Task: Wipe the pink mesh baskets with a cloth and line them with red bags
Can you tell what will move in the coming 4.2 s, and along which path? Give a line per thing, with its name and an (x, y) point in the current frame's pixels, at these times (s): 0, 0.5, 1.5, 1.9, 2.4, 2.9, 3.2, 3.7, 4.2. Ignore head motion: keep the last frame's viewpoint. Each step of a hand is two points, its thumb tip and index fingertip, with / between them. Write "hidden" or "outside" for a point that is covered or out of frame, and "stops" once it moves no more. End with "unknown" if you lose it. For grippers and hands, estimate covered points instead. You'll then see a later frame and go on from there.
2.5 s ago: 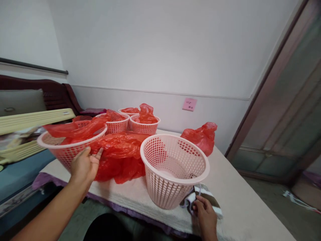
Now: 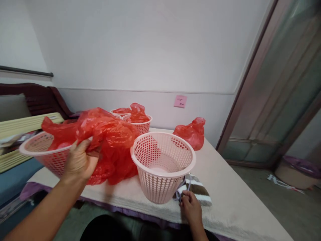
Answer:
striped cloth: (194, 191) (190, 190) (186, 195) stops
red plastic bag: (108, 136) (127, 114) (166, 128) (162, 142) (164, 148) (164, 150) (164, 153) (162, 153) (163, 156)
pink mesh basket: (162, 166) (162, 166) (162, 166) (162, 166) (162, 166) (162, 166) (160, 177) stops
left hand: (95, 138)/(88, 136) (128, 154)/(122, 152) (155, 160)/(152, 164) (152, 159)/(148, 162) (146, 153)/(142, 152) (145, 153)/(148, 152) (145, 156)/(143, 161) (139, 153)/(136, 155) (135, 157)/(133, 158)
right hand: (184, 195)/(182, 193) (198, 190)/(198, 188) (173, 153)/(169, 153) (172, 155)/(165, 150) (188, 152)/(187, 146) (185, 160)/(183, 163) (185, 166)/(180, 167) (185, 168)/(183, 171) (185, 171)/(181, 174)

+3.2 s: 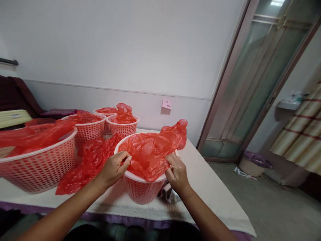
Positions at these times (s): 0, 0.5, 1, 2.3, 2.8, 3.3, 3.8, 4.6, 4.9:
red plastic bag: (149, 153) (148, 154) (148, 156) (141, 174) (142, 164) (144, 157) (147, 153) (150, 154) (148, 157)
pink mesh basket: (144, 176) (142, 175) (142, 176) (130, 177) (127, 164) (123, 159) (129, 160) (140, 168) (134, 169)
left hand: (131, 157)/(129, 163) (124, 154)/(121, 157) (120, 159)/(118, 160) (113, 193)/(114, 192) (118, 182)/(119, 179) (123, 169)/(123, 167) (123, 165)/(126, 162) (121, 168)/(126, 166) (119, 173)/(125, 170)
right hand: (168, 164)/(164, 166) (168, 166)/(166, 169) (168, 170)/(165, 172) (167, 193)/(161, 190) (167, 181)/(161, 179) (167, 170)/(161, 168) (168, 168)/(162, 165) (170, 172)/(164, 169) (170, 174)/(164, 171)

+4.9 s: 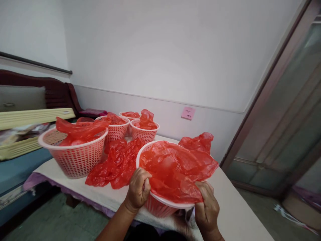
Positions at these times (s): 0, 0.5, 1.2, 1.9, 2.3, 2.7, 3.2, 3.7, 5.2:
left hand: (146, 180)/(152, 178) (148, 175)/(153, 174) (149, 174)/(154, 172) (147, 179)/(152, 176) (146, 183)/(151, 179) (146, 183)/(152, 180) (146, 184)/(152, 180) (147, 184)/(153, 180) (150, 174)/(153, 173)

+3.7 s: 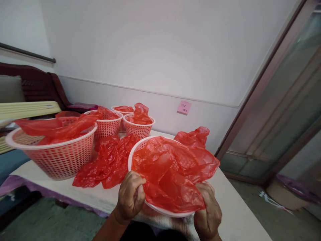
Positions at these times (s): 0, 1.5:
left hand: (139, 186)/(146, 182) (143, 175)/(147, 173)
right hand: (200, 200)/(190, 192) (196, 189)/(188, 183)

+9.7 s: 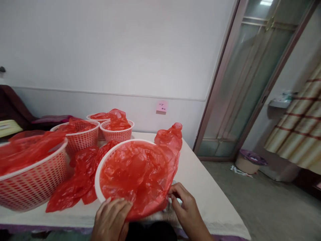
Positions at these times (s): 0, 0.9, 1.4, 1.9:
red plastic bag: (139, 177) (144, 194) (146, 193) (147, 192)
pink mesh basket: (133, 181) (138, 196) stops
right hand: (171, 193)/(169, 199) (177, 188)/(176, 179) (177, 180)/(175, 174) (178, 181)/(175, 174)

